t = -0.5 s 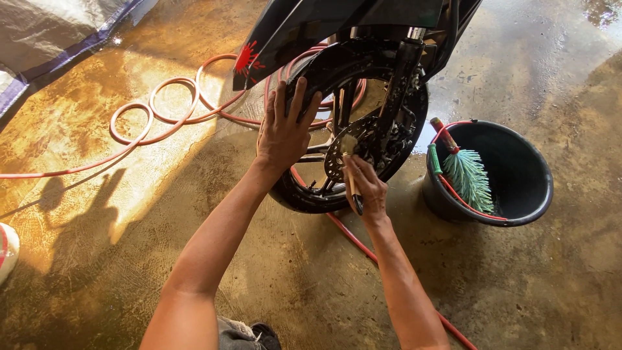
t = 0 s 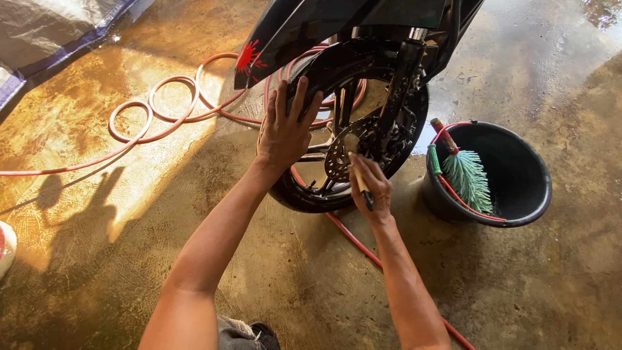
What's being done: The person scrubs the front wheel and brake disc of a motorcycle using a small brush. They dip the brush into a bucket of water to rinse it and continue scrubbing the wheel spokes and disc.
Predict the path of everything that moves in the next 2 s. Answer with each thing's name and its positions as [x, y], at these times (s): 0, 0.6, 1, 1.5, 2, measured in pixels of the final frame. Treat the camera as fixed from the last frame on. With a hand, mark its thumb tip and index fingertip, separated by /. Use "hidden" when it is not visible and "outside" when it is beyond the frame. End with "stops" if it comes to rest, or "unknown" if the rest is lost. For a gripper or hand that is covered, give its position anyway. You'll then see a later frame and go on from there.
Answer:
small wooden-handled brush: [358, 171] [364, 163] [356, 158] [352, 159] [357, 161]
right hand: [351, 166]/[350, 154] [355, 157]/[357, 144] [347, 154]/[347, 142] [357, 166]/[343, 154] [381, 161]/[344, 151]

